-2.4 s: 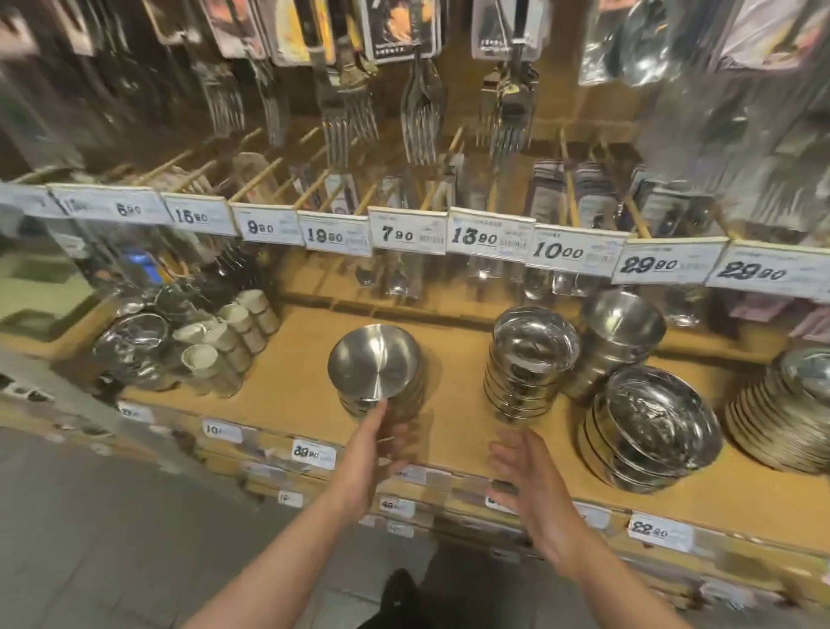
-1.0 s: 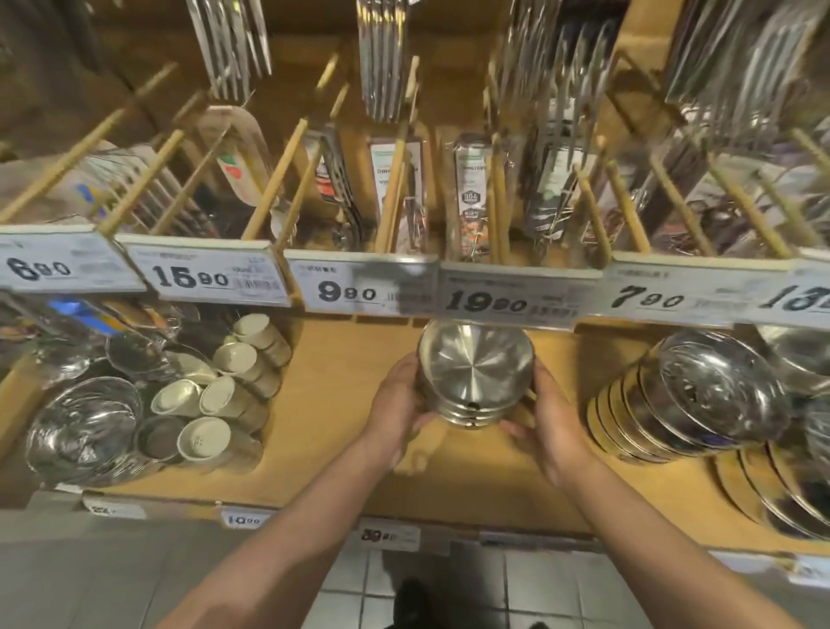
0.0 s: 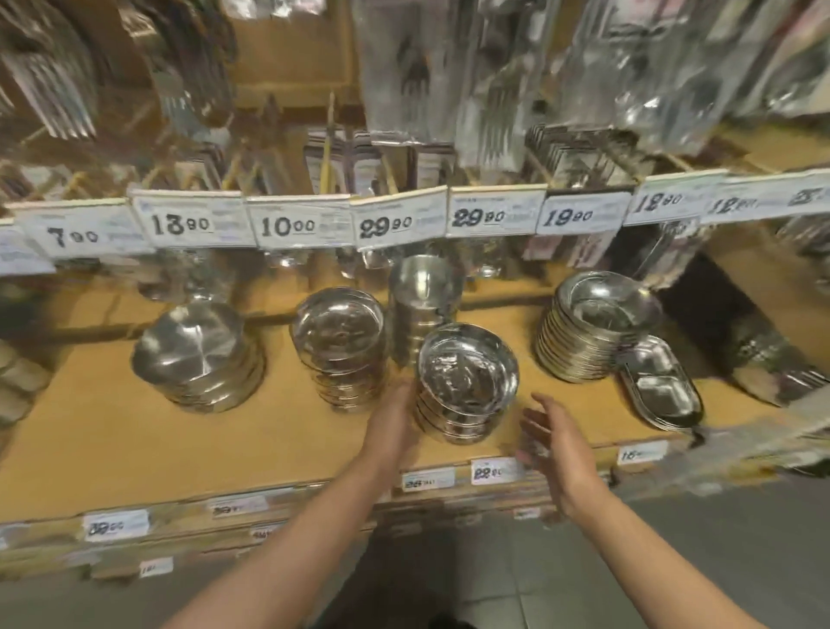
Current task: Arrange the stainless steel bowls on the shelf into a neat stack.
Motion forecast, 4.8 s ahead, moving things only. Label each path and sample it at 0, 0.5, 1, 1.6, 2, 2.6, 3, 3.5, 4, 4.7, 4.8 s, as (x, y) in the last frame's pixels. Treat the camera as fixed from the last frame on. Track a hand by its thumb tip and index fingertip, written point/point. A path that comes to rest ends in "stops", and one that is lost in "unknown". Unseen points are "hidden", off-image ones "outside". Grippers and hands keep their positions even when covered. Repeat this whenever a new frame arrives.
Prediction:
stack of three polished steel bowls: (464, 381) (468, 382) (462, 405) (287, 467) (76, 470) (68, 380) (73, 360) (60, 353) (57, 358) (41, 361) (41, 361)
left hand: (413, 374)/(431, 375) (419, 361)/(432, 361) (405, 376)/(434, 382) (192, 451)/(232, 457) outside/(13, 461) outside outside/(3, 383) outside/(1, 381) (1, 416)/outside (129, 355)/(163, 353) (139, 360)/(170, 355)
right hand: (541, 397)/(526, 392) (516, 357)/(492, 361) (515, 385)/(481, 387) (323, 440)/(302, 440) (78, 445)/(62, 452) (93, 363)/(62, 376) (88, 365)/(76, 354) (71, 359)/(58, 350) (67, 372)/(85, 350) (237, 343)/(230, 333) (228, 340)/(204, 340)

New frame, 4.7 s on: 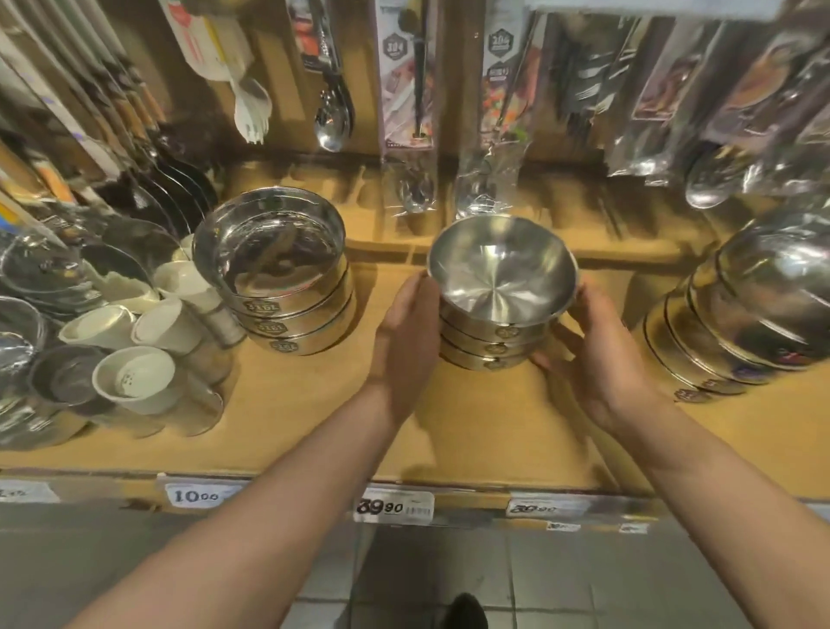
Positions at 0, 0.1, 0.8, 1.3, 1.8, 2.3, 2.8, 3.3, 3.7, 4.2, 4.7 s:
stack of three brushed steel bowls: (499, 289) (497, 287) (477, 288) (454, 292) stops
left hand: (432, 276)/(450, 280) (430, 285)/(447, 284) (409, 285)/(440, 282) (407, 365)/(426, 365) (704, 414)/(746, 436) outside outside/(798, 274) outside outside (768, 429)/(798, 402) (691, 322)/(714, 335)
right hand: (577, 278)/(554, 263) (566, 272)/(540, 268) (543, 273)/(513, 272) (668, 398)/(633, 393) outside outside outside/(826, 271) outside outside outside (811, 318)/(772, 293)

